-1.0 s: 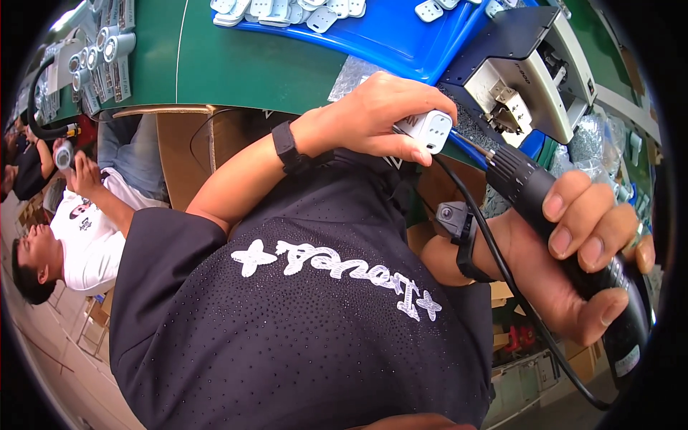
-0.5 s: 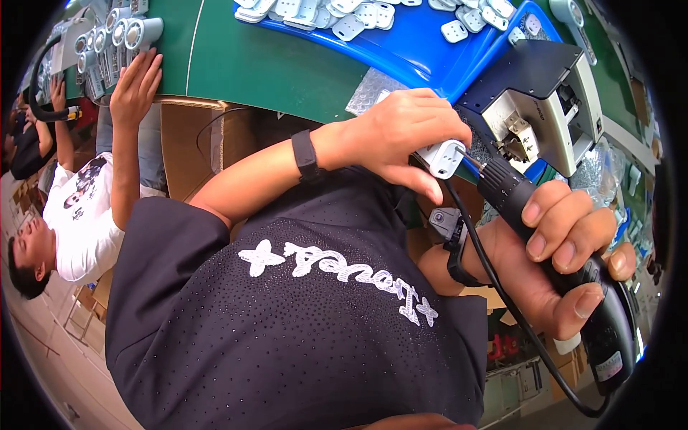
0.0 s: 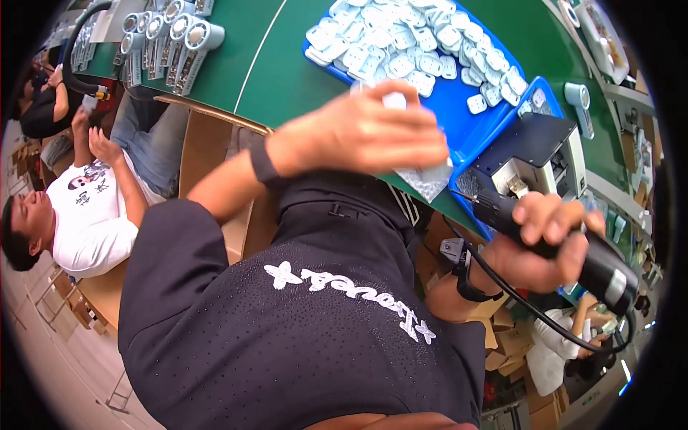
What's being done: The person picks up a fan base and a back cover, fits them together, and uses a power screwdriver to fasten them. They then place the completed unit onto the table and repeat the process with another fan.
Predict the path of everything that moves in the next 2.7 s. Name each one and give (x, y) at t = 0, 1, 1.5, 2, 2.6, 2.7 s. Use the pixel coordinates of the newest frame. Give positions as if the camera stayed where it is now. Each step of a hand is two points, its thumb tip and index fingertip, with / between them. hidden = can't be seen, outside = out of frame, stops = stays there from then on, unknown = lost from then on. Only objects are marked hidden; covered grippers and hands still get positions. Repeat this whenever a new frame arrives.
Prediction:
black power screwdriver: (554, 239) (474, 74) (467, 116) (485, 168) (564, 279) (564, 259)
light blue handheld fan: (393, 103) outside outside outside hidden hidden
light blue handheld fan: hidden (178, 64) (192, 61) (415, 193) (457, 200) (458, 198)
light blue back cover: hidden (447, 67) (429, 110) (442, 169) (457, 199) (459, 196)
left hand: (418, 142)/(438, 140) (233, 24)/(199, 6) (205, 78)/(184, 65) (419, 193)/(439, 131) (452, 224)/(466, 193) (453, 222)/(467, 191)
right hand: (575, 238)/(584, 205) (452, 64)/(477, 41) (435, 106)/(465, 73) (453, 174)/(473, 139) (565, 277)/(581, 266) (567, 258)/(582, 248)

